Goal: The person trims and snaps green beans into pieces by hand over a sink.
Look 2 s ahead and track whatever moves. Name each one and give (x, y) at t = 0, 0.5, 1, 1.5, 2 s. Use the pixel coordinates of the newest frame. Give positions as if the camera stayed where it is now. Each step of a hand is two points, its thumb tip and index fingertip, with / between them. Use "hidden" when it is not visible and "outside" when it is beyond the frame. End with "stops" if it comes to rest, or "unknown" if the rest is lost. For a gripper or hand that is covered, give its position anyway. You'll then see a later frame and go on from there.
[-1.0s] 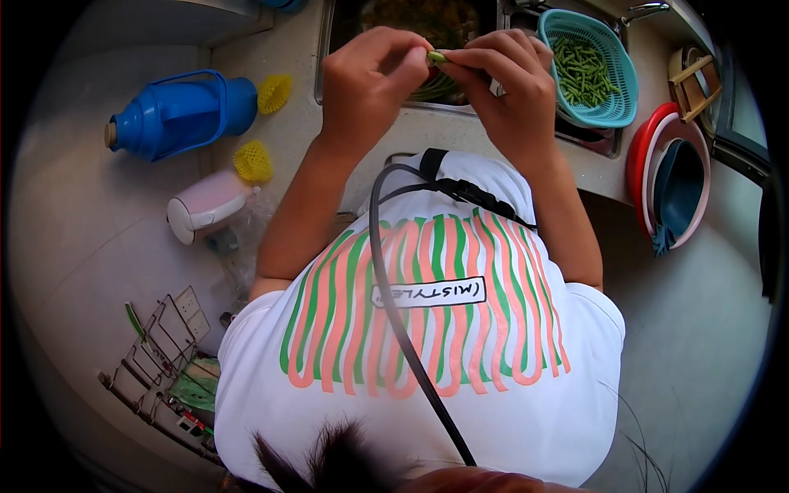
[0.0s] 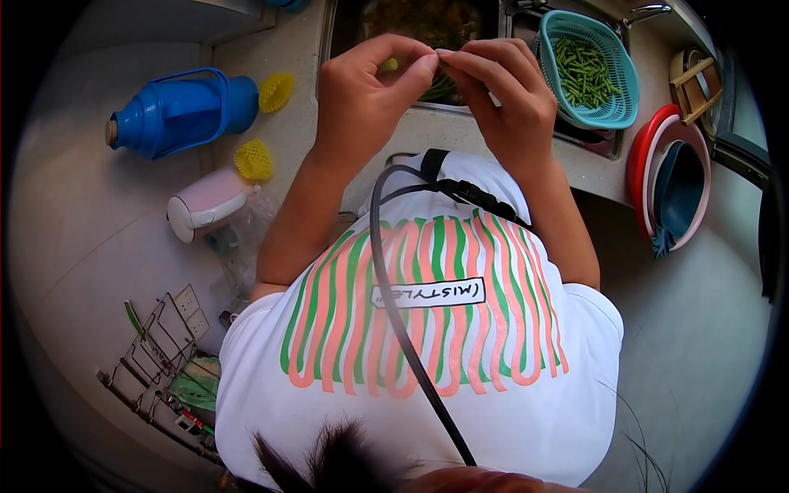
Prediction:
green bean: (392, 64) (388, 55) (414, 61) (443, 70) (421, 68)
left hand: (428, 63)/(427, 54) (422, 58)/(414, 56) (464, 83)/(452, 4) (433, 74)/(439, 60) (378, 31)/(389, 12)
right hand: (455, 73)/(450, 59) (578, 58)/(589, 43) (447, 89)/(444, 64) (466, 75)/(463, 64) (454, 76)/(456, 59)

